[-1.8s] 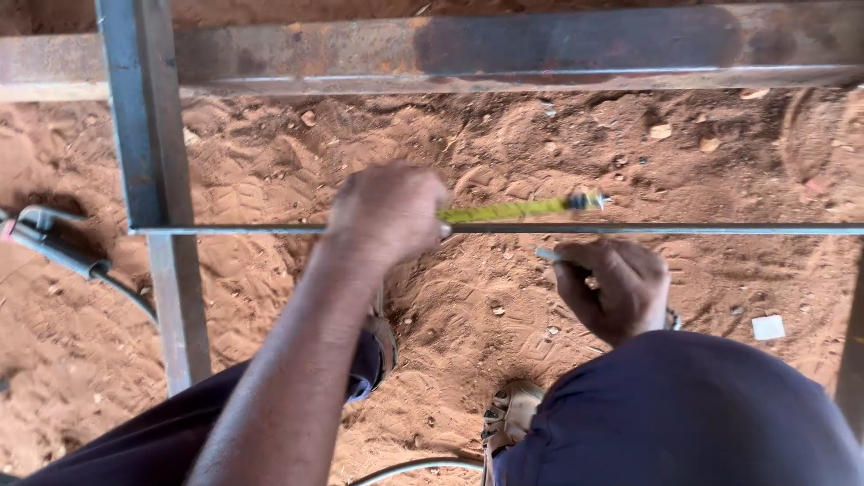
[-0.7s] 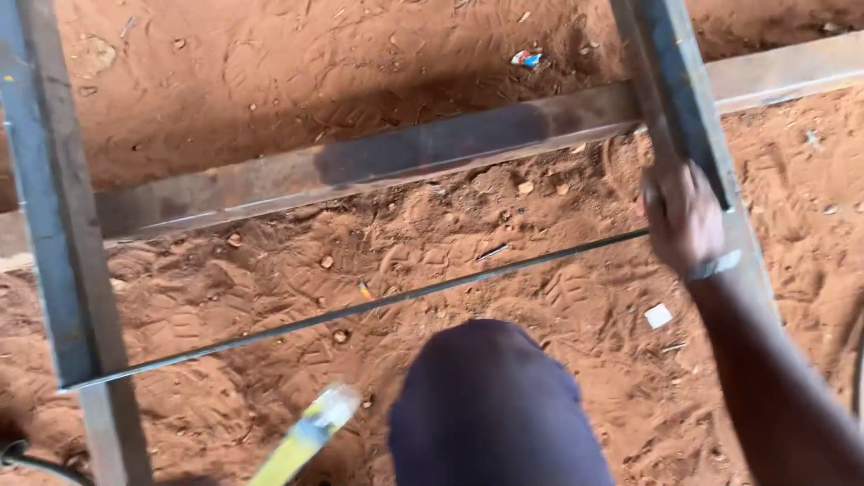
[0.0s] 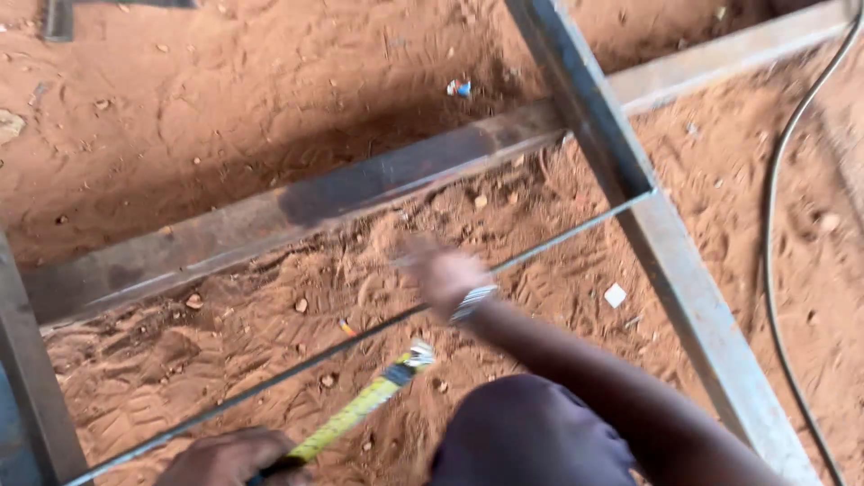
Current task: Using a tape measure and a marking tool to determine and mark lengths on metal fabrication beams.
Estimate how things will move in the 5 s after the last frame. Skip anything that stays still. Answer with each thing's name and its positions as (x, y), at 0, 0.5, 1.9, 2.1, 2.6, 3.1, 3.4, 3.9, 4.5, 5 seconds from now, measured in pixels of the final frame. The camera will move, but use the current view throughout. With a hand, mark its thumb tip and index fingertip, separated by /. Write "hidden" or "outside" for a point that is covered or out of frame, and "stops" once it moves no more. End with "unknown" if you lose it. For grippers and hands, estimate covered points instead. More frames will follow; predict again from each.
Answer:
yellow tape measure with blue case: (340, 421) (451, 434) (542, 242) (532, 245) stops
left hand: (304, 478)/(287, 472) (384, 459)/(370, 461) (451, 313)/(443, 295) (451, 308)/(432, 300) (426, 306)/(416, 292) (432, 301)/(421, 297) (443, 302)/(427, 298) (447, 302)/(429, 304) stops
right hand: (421, 274)/(416, 258) (533, 225)/(531, 205) (678, 166)/(677, 159) (651, 185)/(654, 176) (643, 186)/(647, 177) (674, 208)/(682, 187) (626, 219)/(626, 212) (622, 217)/(616, 210) stops

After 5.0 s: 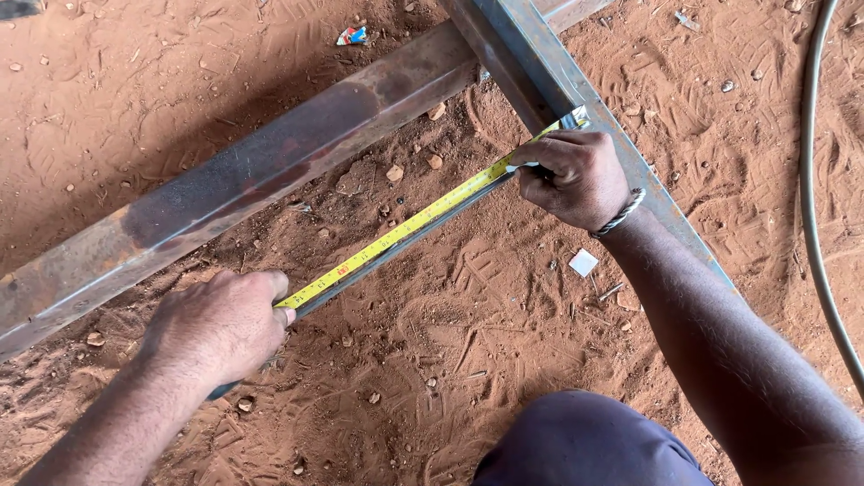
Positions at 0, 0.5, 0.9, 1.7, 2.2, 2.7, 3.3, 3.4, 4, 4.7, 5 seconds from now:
yellow tape measure with blue case: (405, 229) (404, 231) (413, 224) (384, 242) (385, 239) (385, 239) (384, 238) (384, 237) (378, 243) (367, 252) (367, 252)
white marking chalk stick: (522, 166) (523, 169) (512, 160) (490, 142) (490, 140) (491, 141) (490, 139) (492, 138) (458, 210) (442, 217) (440, 217)
left hand: (290, 319)/(276, 319) (290, 319)/(278, 317) (290, 319)/(276, 318) (294, 316)/(284, 315) (303, 311)/(292, 306) stops
right hand: (524, 171)/(515, 158) (529, 172)/(518, 160) (582, 106)/(581, 101) (489, 159)/(480, 148) (488, 155)/(483, 143) (488, 156)/(483, 143) (486, 153)/(485, 140) (486, 152)/(485, 140) (459, 208)/(455, 201) (447, 220)/(438, 210) (445, 222)/(435, 211)

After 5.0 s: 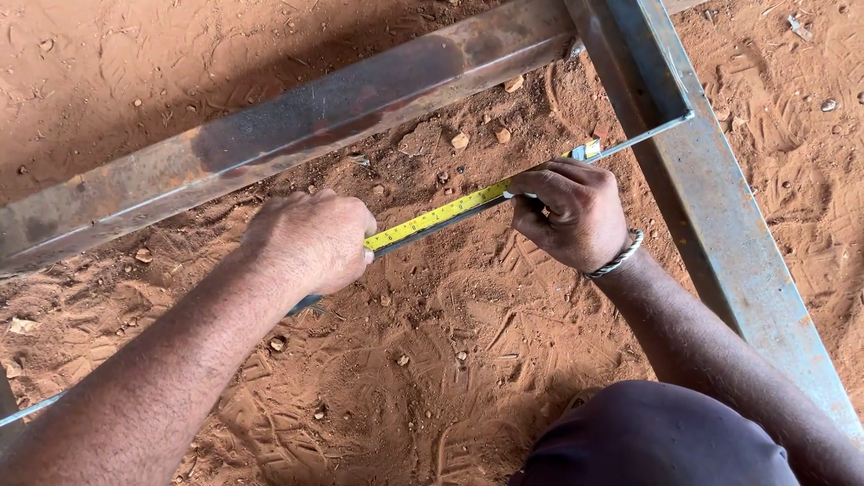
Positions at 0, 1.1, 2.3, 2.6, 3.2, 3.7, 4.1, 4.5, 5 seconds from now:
yellow tape measure with blue case: (435, 217) (449, 213) (384, 241) (389, 238) (372, 246) stops
white marking chalk stick: (517, 194) (597, 168) (482, 165) (488, 166) (434, 227) (430, 233) stops
left hand: (365, 264)/(359, 257) (353, 272)/(347, 265) (305, 295)/(300, 288) (299, 298)/(288, 290) (308, 298)/(290, 280) (307, 300)/(288, 285) stops
right hand: (519, 200)/(513, 187) (560, 148)/(564, 152) (475, 173)/(477, 165) (482, 169)/(485, 165) (440, 225)/(429, 217) (435, 231)/(429, 225) stops

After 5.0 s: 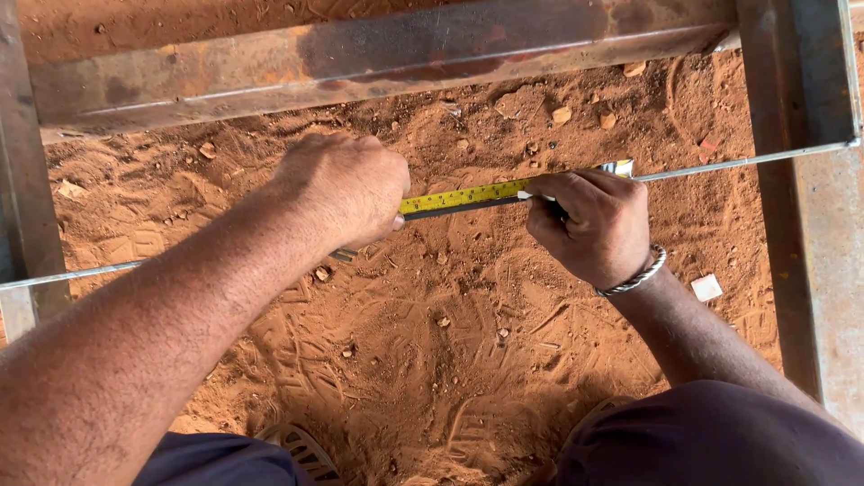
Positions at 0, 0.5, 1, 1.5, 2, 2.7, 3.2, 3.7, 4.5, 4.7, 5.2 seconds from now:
yellow tape measure with blue case: (459, 197) (479, 190) (404, 198) (381, 209) (380, 209) (390, 205) (377, 201) (412, 200) (360, 208) (365, 209) (368, 211)
white marking chalk stick: (532, 196) (539, 201) (538, 155) (507, 163) (507, 161) (506, 166) (439, 200) (440, 201) (431, 209) (433, 206) (434, 216)
left hand: (386, 235)/(365, 213) (387, 232)/(365, 211) (318, 248)/(300, 229) (287, 251)/(278, 230) (292, 252)/(282, 229) (291, 247)/(261, 230) (290, 241)/(263, 221) (267, 218)/(252, 202) (298, 247)/(275, 210) (296, 251)/(275, 210) (277, 240)/(274, 209)
right hand: (539, 197)/(534, 188) (558, 189)/(556, 194) (540, 148)/(542, 145) (503, 172)/(504, 157) (502, 174)/(502, 157) (497, 168)/(505, 159) (440, 199)/(437, 189) (442, 199)/(440, 189) (434, 203)/(434, 198) (437, 203)/(437, 200) (435, 210)/(436, 206)

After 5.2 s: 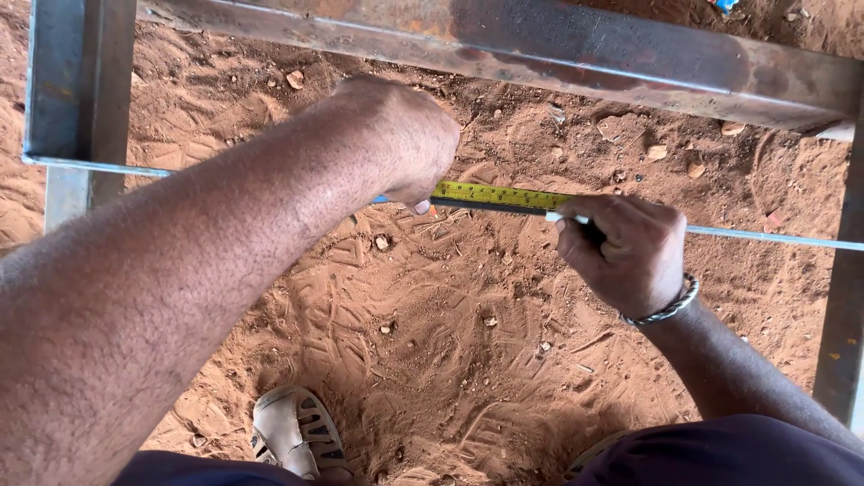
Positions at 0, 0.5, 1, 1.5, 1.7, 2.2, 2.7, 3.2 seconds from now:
yellow tape measure with blue case: (493, 194) (499, 198) (400, 171) (400, 179) (400, 180) (405, 179) (414, 181) (373, 177)
white marking chalk stick: (562, 217) (587, 204) (544, 162) (537, 169) (537, 168) (539, 168) (545, 159) (454, 189)
left hand: (391, 197)/(391, 164) (383, 197)/(380, 165) (294, 198)/(263, 167) (276, 198)/(278, 177) (274, 198)/(276, 174) (267, 189)/(245, 175) (257, 175)/(237, 166) (266, 186)/(250, 160)
right hand: (565, 212)/(567, 208) (609, 198)/(608, 202) (548, 164)/(548, 157) (540, 177)/(533, 164) (539, 178)/(534, 165) (542, 168)/(542, 163) (537, 159)/(547, 160) (455, 181)/(455, 182)

